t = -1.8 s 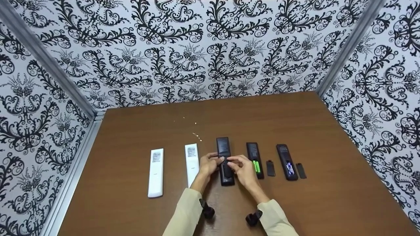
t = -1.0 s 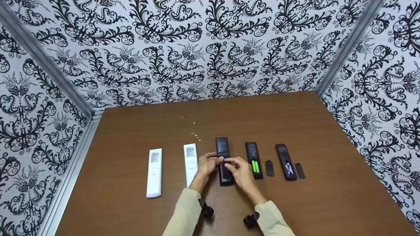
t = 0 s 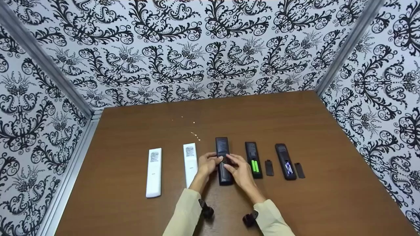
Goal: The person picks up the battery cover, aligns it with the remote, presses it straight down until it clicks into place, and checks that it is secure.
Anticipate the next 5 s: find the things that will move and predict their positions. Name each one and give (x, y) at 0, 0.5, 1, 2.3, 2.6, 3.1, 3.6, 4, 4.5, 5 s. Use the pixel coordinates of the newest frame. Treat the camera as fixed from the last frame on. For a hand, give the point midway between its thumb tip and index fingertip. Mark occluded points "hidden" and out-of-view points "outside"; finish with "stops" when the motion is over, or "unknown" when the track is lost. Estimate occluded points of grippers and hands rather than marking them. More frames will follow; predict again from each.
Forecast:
left hand: (221, 158) (222, 158) (222, 158) (221, 160) (219, 157) (235, 156) (247, 153) (253, 151) (251, 151) (255, 153)
right hand: (227, 162) (229, 162) (228, 162) (228, 163) (230, 165) (249, 165) (265, 167) (270, 170) stops

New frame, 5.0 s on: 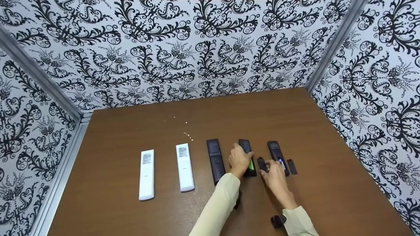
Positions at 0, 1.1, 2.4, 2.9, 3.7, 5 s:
black battery cover: (262, 165) (259, 159) (250, 160) (249, 163) stops
right hand: (265, 169) (260, 160) (251, 161) stops

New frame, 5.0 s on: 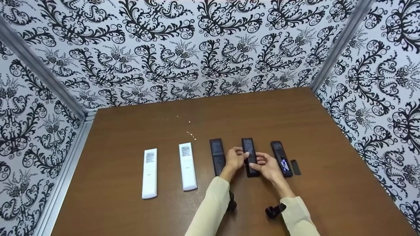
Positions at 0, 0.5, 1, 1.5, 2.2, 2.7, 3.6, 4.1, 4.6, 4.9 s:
narrow black battery cover: (295, 167) (295, 167) (295, 167) (295, 167) (296, 166) (295, 165) (294, 166) (298, 165) (298, 163) (295, 158)
left hand: (248, 153) (248, 155) (247, 155) (256, 151) (284, 157) (282, 159) (284, 159) (283, 159) (281, 156) (281, 156)
right hand: (255, 161) (255, 162) (255, 162) (271, 160) (302, 165) (299, 167) (296, 165) (299, 167) (299, 164) (297, 159)

